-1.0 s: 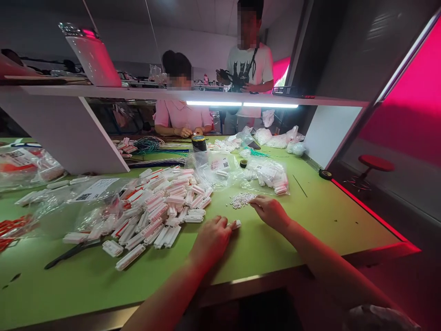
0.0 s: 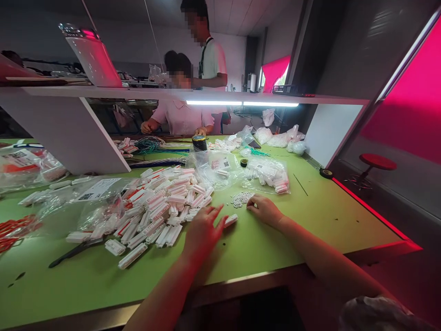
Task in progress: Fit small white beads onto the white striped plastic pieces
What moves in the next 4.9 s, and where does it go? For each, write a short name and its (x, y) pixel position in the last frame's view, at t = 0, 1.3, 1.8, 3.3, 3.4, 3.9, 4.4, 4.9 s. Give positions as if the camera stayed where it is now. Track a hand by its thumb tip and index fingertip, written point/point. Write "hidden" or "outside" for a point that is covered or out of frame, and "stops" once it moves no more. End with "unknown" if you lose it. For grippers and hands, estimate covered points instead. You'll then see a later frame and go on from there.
left hand: (223, 215)/(223, 205) (230, 224)/(231, 221) (227, 226)/(235, 221) (234, 226)/(233, 225) (234, 225)/(233, 226) (234, 225)/(232, 227) (229, 229)/(236, 223) (228, 227)/(231, 215)
right hand: (250, 207)/(248, 208) (239, 218)/(234, 222) (249, 202)/(245, 204) (238, 217)/(236, 220) (236, 218)/(235, 221) (237, 223)/(235, 224) (248, 203)/(243, 205) (242, 215)/(237, 218)

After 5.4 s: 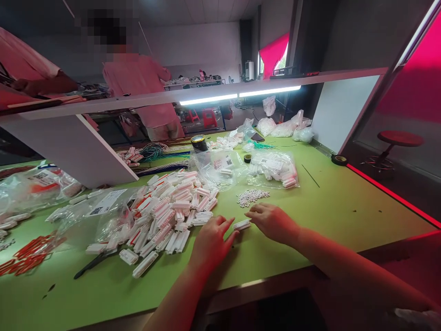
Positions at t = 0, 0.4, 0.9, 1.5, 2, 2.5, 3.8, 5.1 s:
left hand: (235, 231)/(235, 219) (237, 240)/(237, 223) (242, 236)/(242, 231) (236, 228)/(234, 231) (163, 185)/(160, 189) (210, 170)/(209, 173) (242, 211)/(241, 198) (232, 215)/(238, 208)
right hand: (251, 219)/(245, 218) (254, 229)/(243, 222) (251, 234)/(245, 230) (245, 235)/(235, 231) (275, 182)/(271, 186) (267, 182)/(259, 174) (290, 200)/(281, 200) (279, 198)/(268, 195)

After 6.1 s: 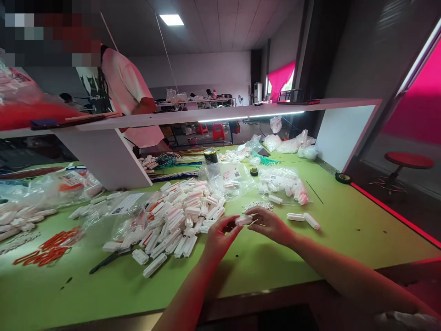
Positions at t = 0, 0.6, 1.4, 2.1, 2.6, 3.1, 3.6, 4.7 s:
white striped plastic piece: (243, 221) (243, 231) (244, 234) stops
left hand: (242, 225)/(240, 218) (248, 231)/(252, 225) (251, 242)/(248, 227) (247, 240)/(247, 236) stops
right hand: (248, 227)/(246, 216) (248, 234)/(247, 230) (243, 207)/(240, 206) (252, 226)/(252, 230) (254, 230)/(249, 232) (272, 208)/(272, 212) (257, 220)/(260, 221) (252, 228)/(251, 232)

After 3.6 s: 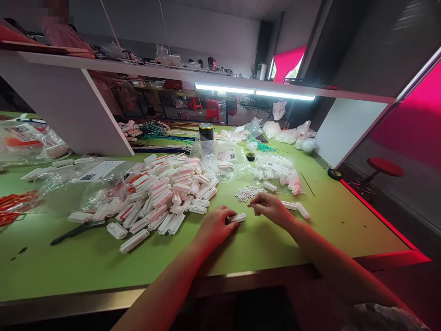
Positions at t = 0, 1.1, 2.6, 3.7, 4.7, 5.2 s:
left hand: (236, 223)/(238, 218) (236, 223)/(238, 219) (238, 222)/(238, 219) (237, 223)/(238, 218) (245, 224)/(241, 214) (245, 224)/(241, 215)
right hand: (251, 205)/(252, 206) (244, 212)/(242, 216) (267, 196)/(264, 199) (253, 204)/(251, 207) (250, 210)/(252, 208) (250, 211)/(249, 208)

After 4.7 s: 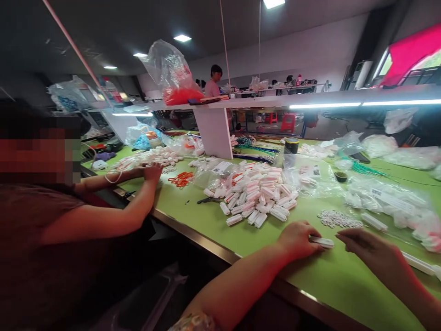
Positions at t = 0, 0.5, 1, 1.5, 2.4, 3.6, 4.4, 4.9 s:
left hand: (328, 252)/(321, 239) (327, 252)/(322, 240) (322, 250)/(319, 241) (320, 247)/(318, 239) (322, 248)/(319, 241) (317, 246)/(317, 240) stops
right hand: (340, 238)/(339, 237) (340, 239)/(336, 235) (335, 235)/(334, 240) (336, 230)/(333, 237) (328, 242)/(325, 246) (353, 234)/(346, 235) (341, 232)/(338, 231) (328, 234)/(324, 240)

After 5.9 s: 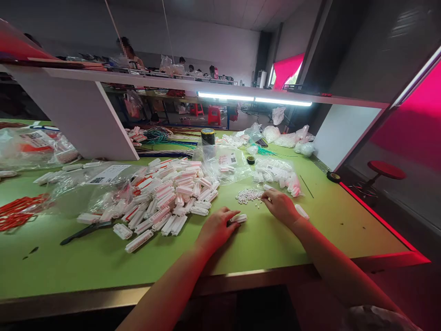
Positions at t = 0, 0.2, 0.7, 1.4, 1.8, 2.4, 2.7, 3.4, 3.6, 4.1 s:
right hand: (263, 198)/(261, 201) (263, 202)/(261, 204) (260, 205)/(259, 208) (248, 210)/(248, 213) (246, 207)/(250, 208) (243, 208)/(243, 211) (239, 211)/(239, 215) (249, 208)/(244, 209) (263, 198)/(261, 201) (251, 205)/(250, 209)

